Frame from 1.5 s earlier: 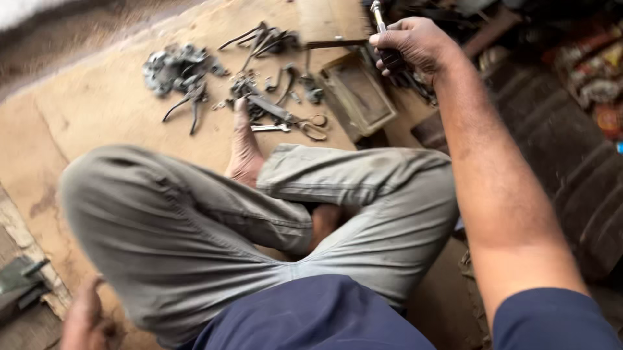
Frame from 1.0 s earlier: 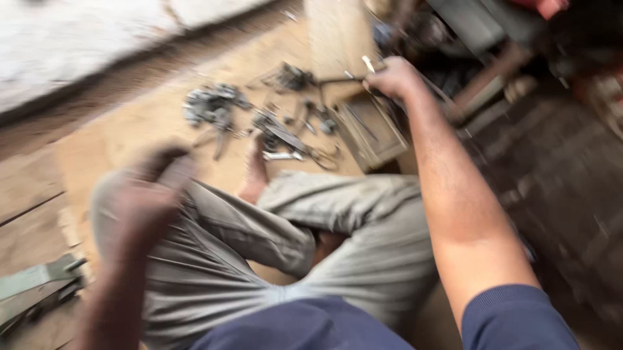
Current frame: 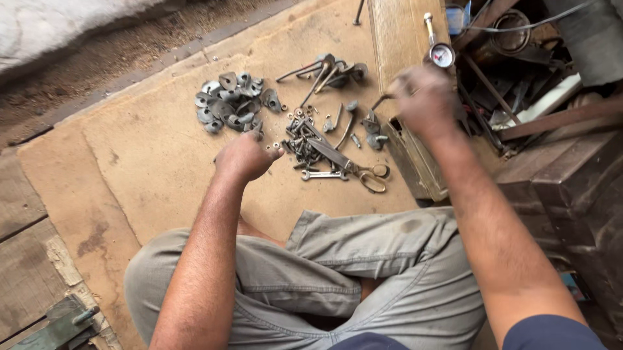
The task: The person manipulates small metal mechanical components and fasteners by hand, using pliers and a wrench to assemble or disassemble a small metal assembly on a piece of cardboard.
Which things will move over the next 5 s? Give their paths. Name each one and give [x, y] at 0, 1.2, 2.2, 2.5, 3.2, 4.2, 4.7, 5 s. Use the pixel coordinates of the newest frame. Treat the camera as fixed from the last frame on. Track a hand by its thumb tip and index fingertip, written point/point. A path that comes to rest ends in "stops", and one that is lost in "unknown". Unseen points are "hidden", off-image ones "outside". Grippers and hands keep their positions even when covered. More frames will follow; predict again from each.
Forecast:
brass-handled scissors: [346, 162] [407, 134] [480, 106] [416, 156] [346, 213] stops
L-shaped metal rod: [432, 157] [432, 157] [432, 157] [432, 157] [432, 157] [365, 135] [346, 147] [349, 145]
small metal bracket: hidden hidden [364, 150] [344, 154] [269, 142] [299, 160] [304, 161] [306, 160]
left hand: [282, 153]/[256, 139] [300, 171]/[284, 152] [368, 150]/[366, 145] [351, 159]/[352, 152] [277, 142]/[277, 135] [305, 167]/[307, 157] [310, 168]/[310, 160] [311, 169]/[312, 162]
right hand: [395, 91]/[401, 83] [405, 146]/[403, 139] [399, 142]/[393, 130] [379, 169]/[376, 152] [390, 155]/[387, 150] [360, 141]/[360, 135] [345, 147]/[346, 142] [343, 148]/[343, 141]

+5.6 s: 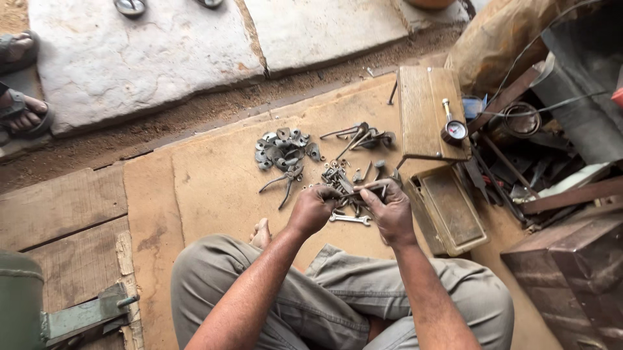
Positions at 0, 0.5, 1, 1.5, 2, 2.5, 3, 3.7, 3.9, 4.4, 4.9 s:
L-shaped metal rod: [364, 191] [357, 188] [351, 201] [340, 205] [330, 200] [333, 200] [338, 198] [327, 199] [328, 199] [324, 197] [330, 196]
small metal bracket: [334, 196] [328, 186] [330, 183] [330, 185] [310, 178] [312, 176] [311, 178] [310, 179] [311, 179] [311, 176] [305, 170]
left hand: [336, 201]/[341, 197] [333, 190]/[336, 183] [338, 184]/[327, 188] [338, 183]/[323, 193] [317, 173]/[317, 170] [318, 165]/[322, 168] [313, 168]/[319, 165] [315, 174]/[316, 180] [315, 173]/[317, 177] [315, 171]/[316, 174] [308, 165]/[310, 166]
right hand: [364, 191]/[365, 188] [368, 189]/[371, 188] [362, 207]/[351, 206] [351, 216]/[342, 207] [349, 212]/[339, 209] [345, 212]/[338, 204] [349, 206]/[339, 202] [339, 215]/[337, 201] [339, 213]/[334, 204] [335, 211]/[332, 198] [353, 203]/[336, 207]

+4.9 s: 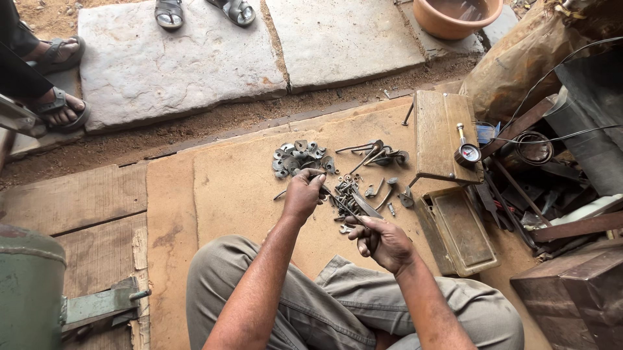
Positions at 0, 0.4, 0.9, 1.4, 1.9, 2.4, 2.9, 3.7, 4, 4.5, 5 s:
L-shaped metal rod: [345, 207] [343, 207] [343, 221] [347, 223] [347, 226] [363, 221] [372, 206] [351, 218] [363, 206] [370, 200] [376, 193]
small metal bracket: [320, 181] [320, 184] [326, 189] [329, 194] [334, 196] [322, 195] [333, 188] [334, 195] [333, 186] stops
left hand: [324, 177]/[325, 177] [325, 178]/[327, 179] [332, 188]/[333, 186] [334, 192]/[335, 192] [340, 196]/[340, 196] [325, 182]/[326, 191] [329, 181]/[335, 189] [335, 188]/[333, 191] [328, 185]/[333, 191] [327, 184]/[330, 190] [337, 193]/[332, 185]
right hand: [366, 216]/[349, 219] [357, 226]/[351, 215] [352, 236]/[343, 232] [355, 236]/[352, 234] [351, 241]/[355, 240] [361, 228]/[365, 228] [365, 218]/[365, 216] [355, 215]/[357, 218] [359, 217]/[362, 202] [370, 205]/[365, 202] [386, 191]/[383, 183]

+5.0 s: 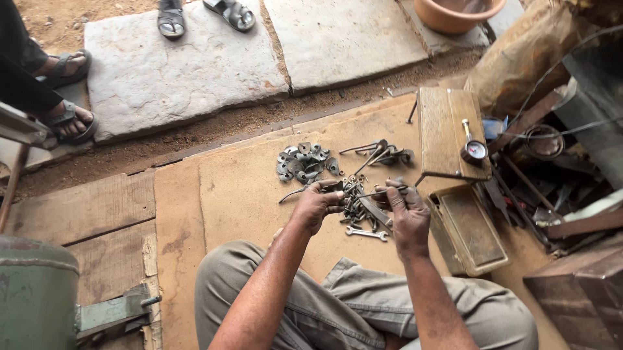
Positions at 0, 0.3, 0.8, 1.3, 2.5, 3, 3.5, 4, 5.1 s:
L-shaped metal rod: [380, 192] [383, 193] [375, 190] [370, 191] [352, 200] [348, 204] [347, 201] [351, 197] [361, 206]
left hand: [341, 193]/[337, 184] [338, 189]/[335, 185] [332, 183]/[335, 185] [334, 183]/[337, 185] [333, 179]/[332, 174] [331, 181]/[332, 177] [332, 177]/[332, 174] [338, 172]/[335, 174] [344, 186]/[337, 186]
right hand: [390, 191]/[387, 183] [384, 194]/[385, 188] [383, 193]/[382, 186] [379, 194]/[377, 188] [363, 210]/[361, 201] [358, 213]/[356, 206] [356, 211]/[354, 201] [367, 205]/[353, 202] [372, 211]/[359, 209]

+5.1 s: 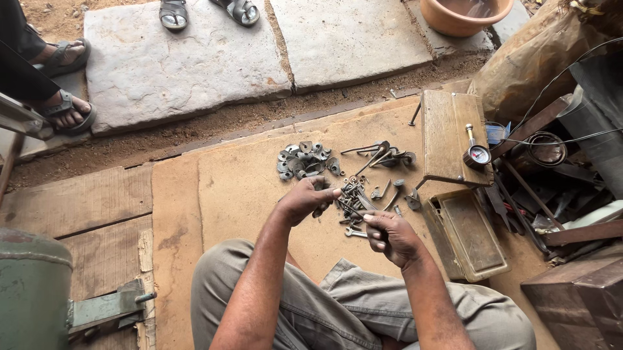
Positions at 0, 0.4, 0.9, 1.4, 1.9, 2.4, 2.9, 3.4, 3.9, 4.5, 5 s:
L-shaped metal rod: [357, 214] [349, 217] [352, 212] [343, 212] [344, 211] [342, 223] [345, 220] [349, 209] [344, 212] stops
small metal bracket: [324, 189] [324, 195] [327, 193] [325, 192] [328, 192] [332, 205] [334, 200] stops
left hand: [340, 192]/[333, 193] [336, 200]/[327, 202] [339, 194]/[330, 199] [335, 196]/[325, 199] [336, 193]/[329, 199] [345, 210]/[333, 211] [345, 204]/[336, 203] [338, 183]/[335, 195] [341, 191]/[332, 201] stops
right hand: [368, 218]/[355, 216] [360, 225]/[351, 219] [362, 216]/[350, 212] [350, 221]/[343, 210] [354, 218]/[345, 212] [345, 233]/[343, 230] [349, 229]/[344, 225] [363, 218]/[355, 213] [348, 221]/[346, 214] stops

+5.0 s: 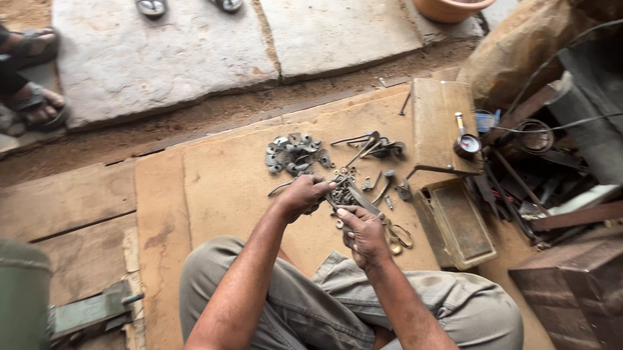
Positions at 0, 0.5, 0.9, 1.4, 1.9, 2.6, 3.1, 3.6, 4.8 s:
L-shaped metal rod: [335, 208] [335, 206] [334, 204] [343, 212] [338, 213] [335, 214] [337, 199] [347, 200] [365, 201]
small metal bracket: [326, 190] [325, 190] [325, 191] [329, 195] [325, 198] [324, 199] [311, 185] [314, 184] [329, 199]
left hand: [335, 185]/[327, 197] [335, 185]/[328, 196] [336, 187]/[328, 197] [340, 199]/[328, 203] [335, 200]/[324, 203] [335, 202]/[323, 206] [322, 183]/[313, 188] [321, 178]/[315, 187] [334, 196]/[335, 200]
right hand: [341, 212]/[336, 209] [337, 214]/[335, 208] [337, 216]/[338, 207] [350, 215]/[346, 220] [342, 217]/[337, 221] [337, 221]/[340, 216] [373, 201]/[364, 220] [376, 204]/[372, 215] [394, 199]/[391, 189]

